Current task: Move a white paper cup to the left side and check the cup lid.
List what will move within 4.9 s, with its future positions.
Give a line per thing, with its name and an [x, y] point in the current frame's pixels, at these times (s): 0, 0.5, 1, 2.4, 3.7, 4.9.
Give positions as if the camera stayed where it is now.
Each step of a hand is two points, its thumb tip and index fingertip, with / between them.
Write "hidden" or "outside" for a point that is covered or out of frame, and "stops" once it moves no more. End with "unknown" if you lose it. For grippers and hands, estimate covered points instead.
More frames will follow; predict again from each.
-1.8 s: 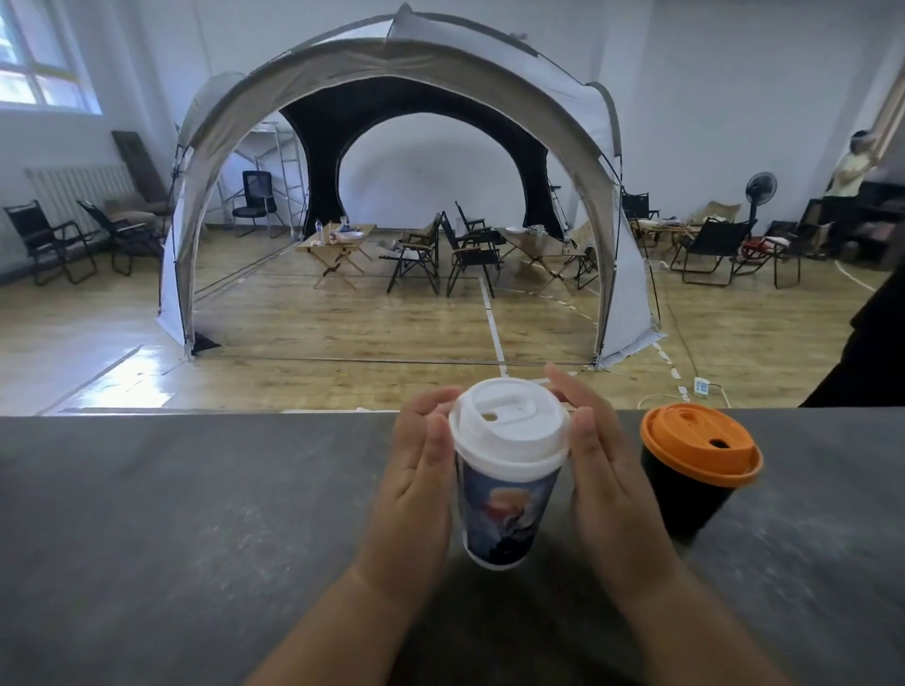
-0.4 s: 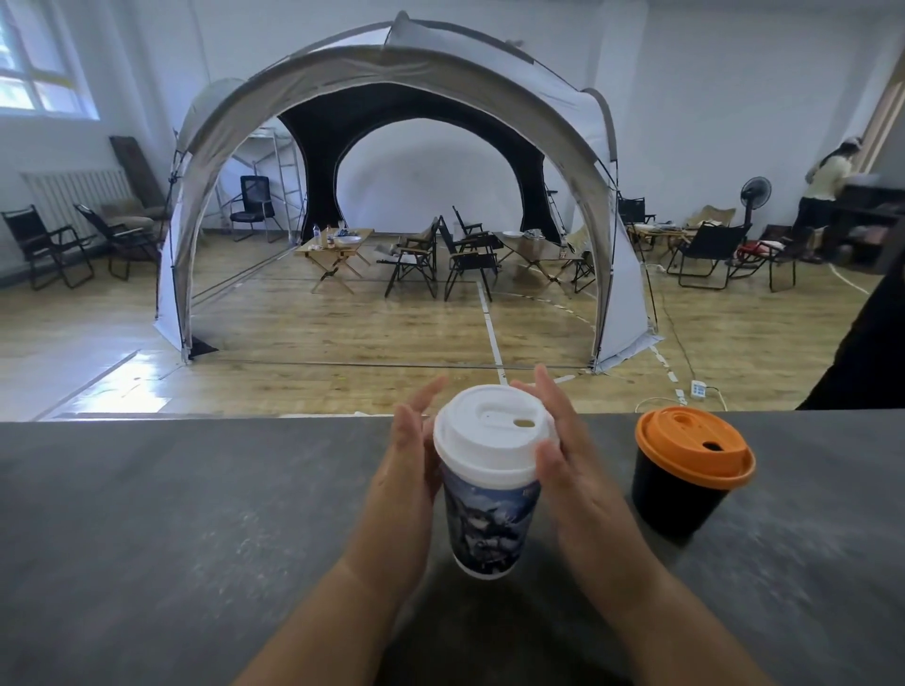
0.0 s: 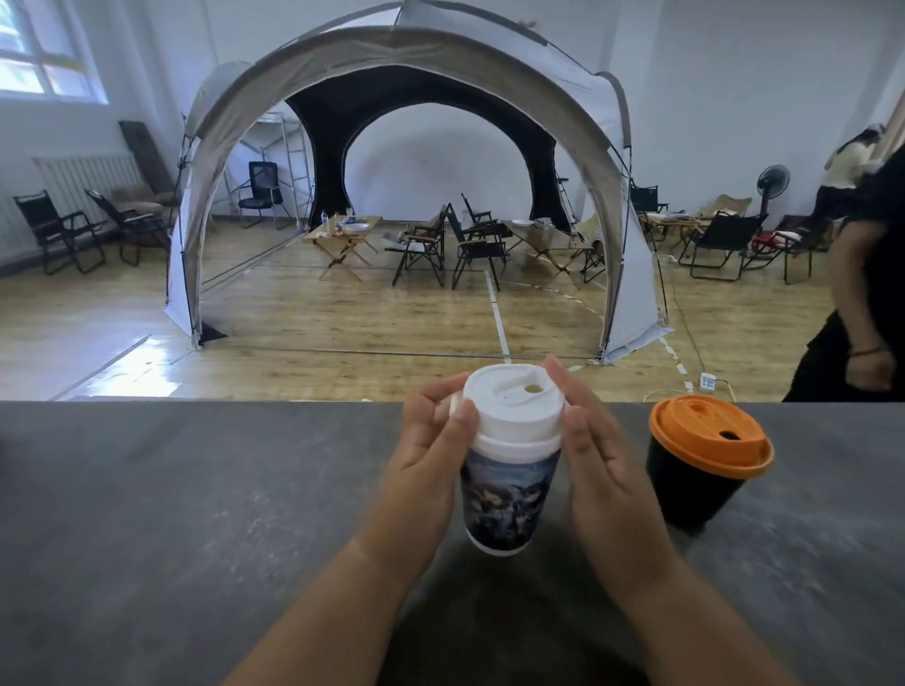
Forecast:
illustrated paper cup with white lid: [506, 461] [522, 444] [529, 432] [523, 419] [520, 403] [515, 397]
left hand: [481, 403]/[482, 391] [495, 418]/[515, 429] [504, 427]/[533, 436] [525, 458]/[497, 432] [509, 442]/[509, 443] [517, 435]/[481, 414]
right hand: [559, 406]/[540, 367] [536, 344]/[521, 355] [569, 349]/[507, 372] [530, 376]/[545, 349] [547, 371]/[521, 365] [530, 386]/[536, 362]

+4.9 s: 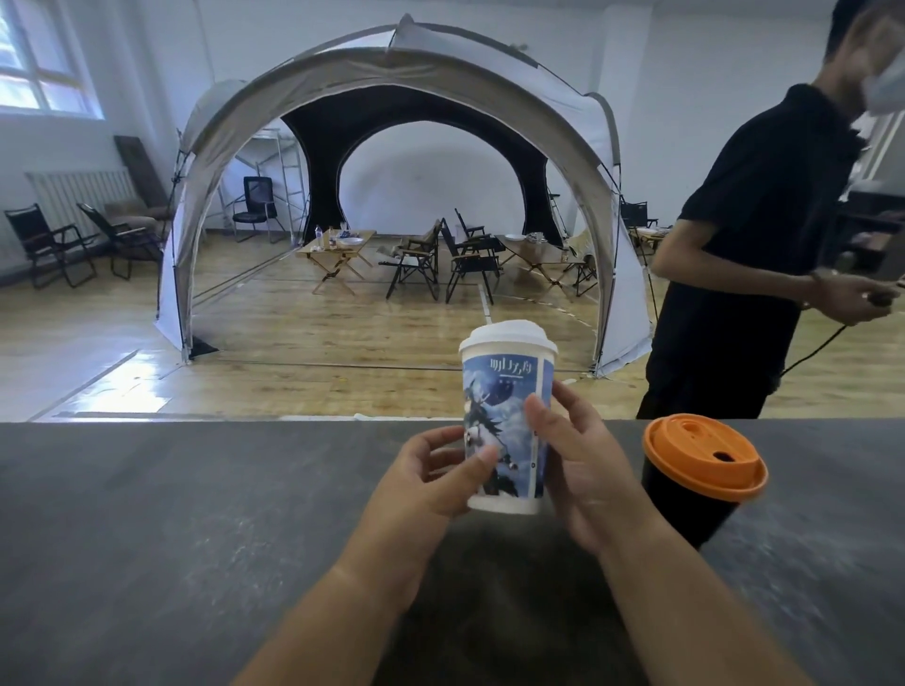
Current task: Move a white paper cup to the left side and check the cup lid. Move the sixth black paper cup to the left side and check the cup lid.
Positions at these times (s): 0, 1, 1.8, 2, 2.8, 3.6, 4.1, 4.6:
illustrated paper cup with white lid: [506, 419] [459, 419] outside outside outside hidden hidden hidden
black paper cup with orange lid: [700, 478] [700, 478] [700, 478] [700, 478] [700, 478] [700, 478] [497, 476] [501, 478]
left hand: [508, 459]/[472, 436] [479, 469]/[445, 418] outside outside outside [692, 437]/[623, 395] [490, 437]/[479, 395] [493, 441]/[482, 405]
right hand: [522, 407]/[529, 382] [517, 384]/[469, 389] outside outside outside [829, 419]/[810, 405] [543, 430]/[531, 413] [523, 414]/[506, 419]

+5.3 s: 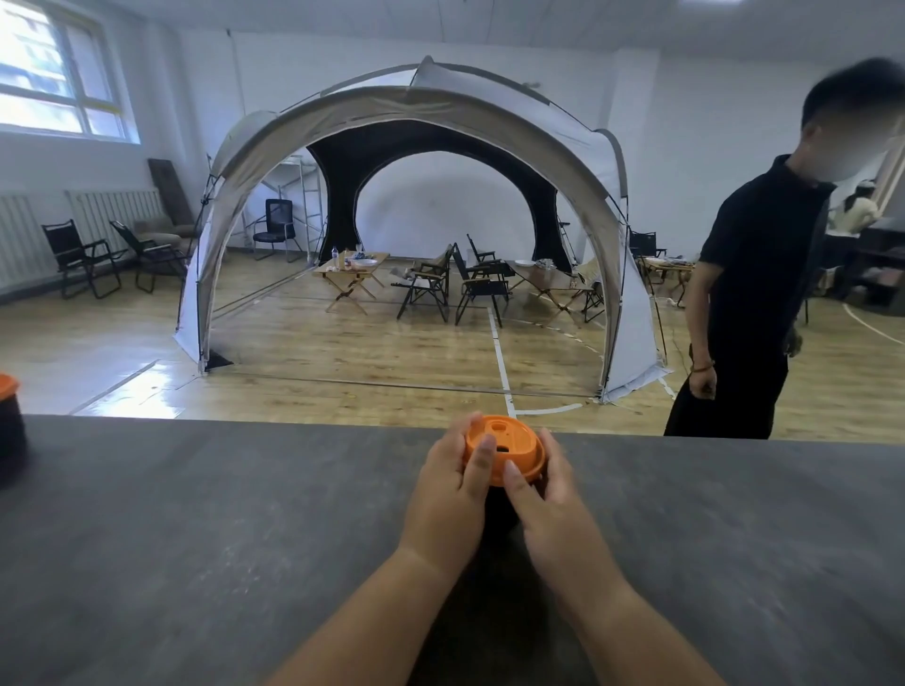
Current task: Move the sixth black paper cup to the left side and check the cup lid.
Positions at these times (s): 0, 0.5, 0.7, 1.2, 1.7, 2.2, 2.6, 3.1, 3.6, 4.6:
black paper cup with orange lid: [502, 474] [512, 479] [514, 485] [506, 503] [506, 492] [501, 492] [502, 485] [504, 485] [501, 488] [510, 445]
left hand: [496, 435]/[489, 411] [509, 451]/[474, 403] [484, 446]/[468, 407] [470, 434]/[474, 424] [474, 444]/[498, 424] [465, 438]/[486, 420] [457, 436]/[486, 420] [453, 436]/[483, 435] [465, 438]/[490, 428] [496, 458]/[476, 409]
right hand: [505, 455]/[531, 418] [525, 449]/[536, 418] [530, 452]/[537, 421] [522, 470]/[511, 435] [526, 468]/[518, 424] [517, 473]/[512, 432] [522, 465]/[529, 420] [537, 462]/[535, 420] [524, 465]/[522, 425] [545, 393]/[525, 391]

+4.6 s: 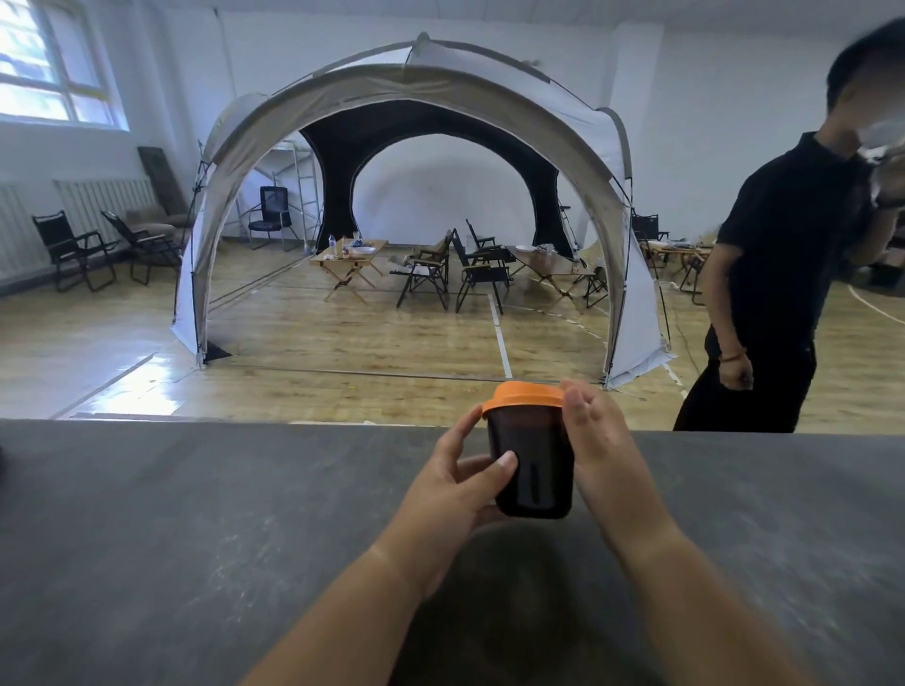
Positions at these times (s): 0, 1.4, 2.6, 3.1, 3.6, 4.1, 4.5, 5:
black paper cup with orange lid: [530, 450] [536, 453] [538, 449] [536, 451] [541, 455] [544, 463] [541, 453] [539, 456]
left hand: [516, 465]/[491, 409] [522, 475]/[519, 469] [526, 477]/[522, 470] [525, 471]/[516, 467] [521, 472]/[535, 475] [518, 480]/[523, 472] [523, 473]/[518, 464] [518, 486]/[507, 459]
right hand: [570, 392]/[545, 389] [584, 395]/[549, 399] [579, 397]/[544, 402] [574, 395]/[547, 403] [586, 401]/[536, 410] [591, 399]/[532, 412] [590, 390]/[548, 406] [592, 399]/[530, 420]

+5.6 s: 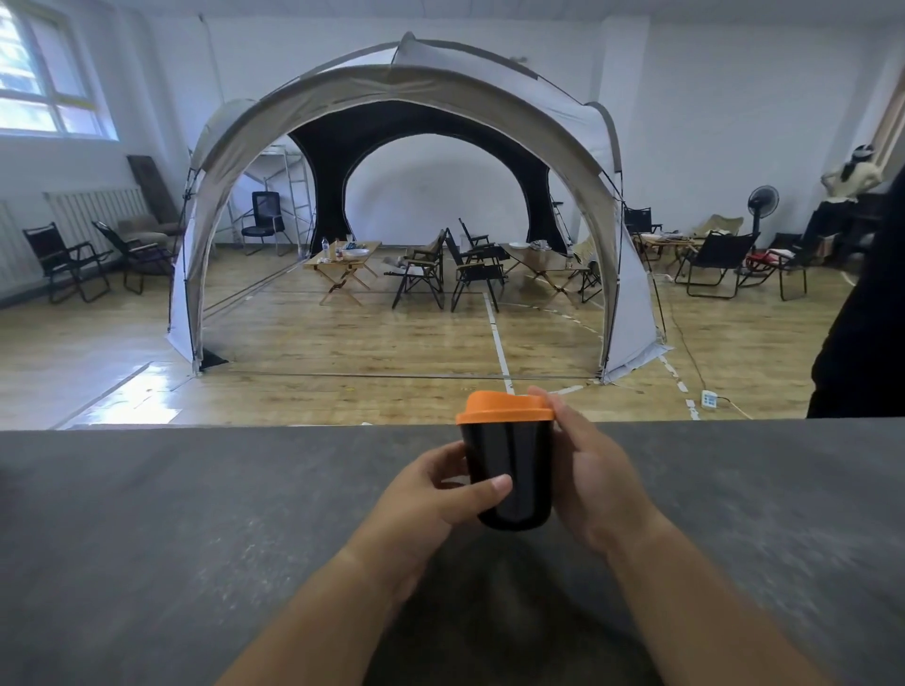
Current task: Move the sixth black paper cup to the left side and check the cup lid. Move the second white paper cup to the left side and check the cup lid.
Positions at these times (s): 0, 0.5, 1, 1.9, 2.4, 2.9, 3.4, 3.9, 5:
black paper cup with orange lid: [508, 458] [294, 470] [12, 423] hidden hidden hidden hidden [99, 438] [99, 438]
illustrated paper cup with white lid: hidden hidden hidden hidden outside outside outside [618, 419] [594, 450]
black paper cup with orange lid: hidden hidden hidden hidden outside outside outside [870, 477] outside
left hand: [515, 495]/[495, 455] [358, 526]/[309, 440] [57, 444]/outside [515, 516]/[518, 488] outside outside outside [693, 421]/[624, 334] [644, 405]/[602, 369]
right hand: [547, 393]/[516, 390] [434, 432]/[332, 476] [159, 441]/[153, 476] [592, 456]/[578, 441] outside outside outside [781, 479]/[792, 414] [608, 378]/[584, 392]

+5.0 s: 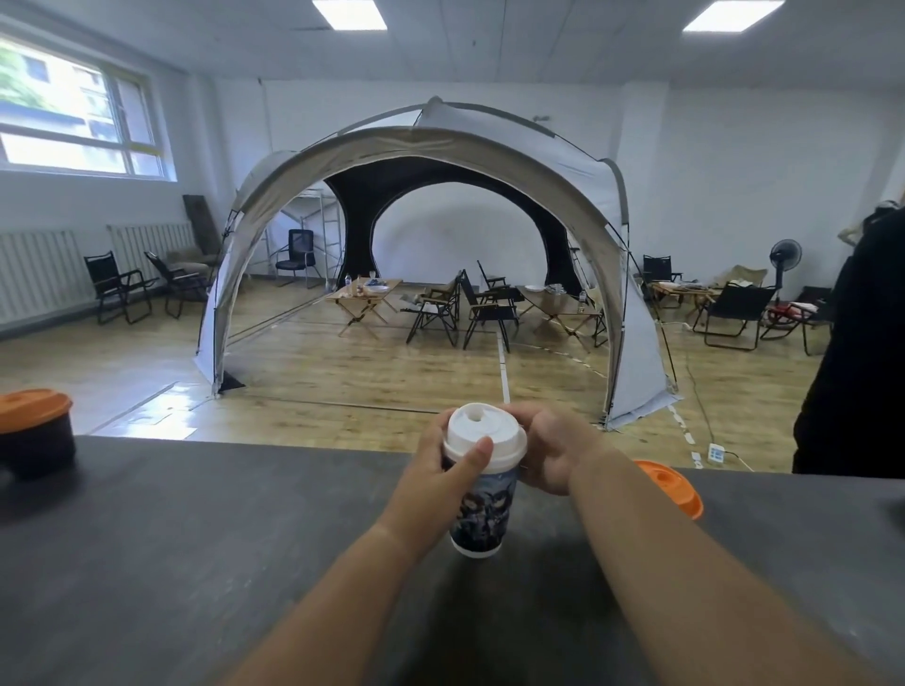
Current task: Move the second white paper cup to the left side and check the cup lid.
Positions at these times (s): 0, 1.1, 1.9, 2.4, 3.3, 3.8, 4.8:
illustrated paper cup with white lid: [482, 480] [484, 481] [478, 494] [483, 497] [493, 493] [496, 493] [504, 473]
left hand: [489, 439]/[470, 409] [487, 433]/[462, 403] [446, 406]/[450, 413] [445, 413]/[483, 421] [438, 422]/[478, 422] [451, 421]/[489, 423] [492, 474]/[495, 479]
right hand: [488, 417]/[477, 428] [504, 428]/[490, 419] [509, 435]/[474, 427] [525, 408]/[494, 421] [504, 440]/[525, 398] [481, 455]/[531, 393] [507, 416]/[522, 397]

